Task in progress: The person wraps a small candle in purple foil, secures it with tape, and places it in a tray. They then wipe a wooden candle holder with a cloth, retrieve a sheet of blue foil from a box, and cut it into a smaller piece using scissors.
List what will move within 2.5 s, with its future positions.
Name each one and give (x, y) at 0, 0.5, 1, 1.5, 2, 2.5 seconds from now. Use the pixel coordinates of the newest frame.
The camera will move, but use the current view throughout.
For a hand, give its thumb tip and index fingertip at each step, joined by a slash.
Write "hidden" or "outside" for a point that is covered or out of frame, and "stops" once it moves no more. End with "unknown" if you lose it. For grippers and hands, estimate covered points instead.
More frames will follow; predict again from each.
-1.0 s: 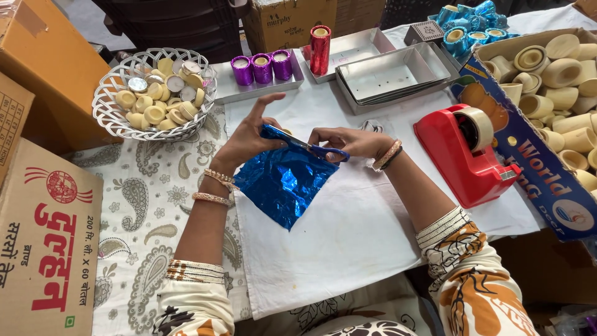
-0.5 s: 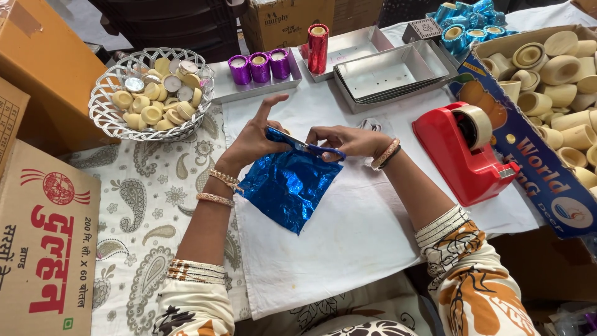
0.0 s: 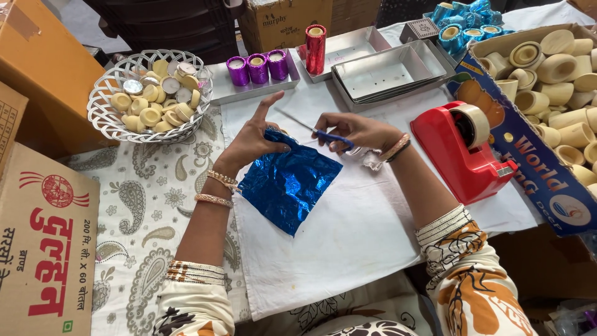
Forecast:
blue foil sheet: (290, 183) (280, 161) (301, 164) (314, 150) (326, 127) (317, 121)
blue-handled scissors: (319, 133) (376, 122) (399, 134) (396, 148) stops
small blue and silver foil scrap: hidden (309, 157) (291, 144) (270, 130) (248, 113) outside
left hand: (289, 153)/(283, 92) (285, 139)/(288, 125) (288, 137)/(289, 128) (292, 129)/(279, 126) (266, 108)/(252, 105) (68, 167)/(63, 144)
right hand: (329, 149)/(317, 137) (378, 136)/(377, 118) (399, 155)/(398, 127) (363, 107)/(363, 97) (334, 116)/(336, 108) (332, 107)/(334, 103)

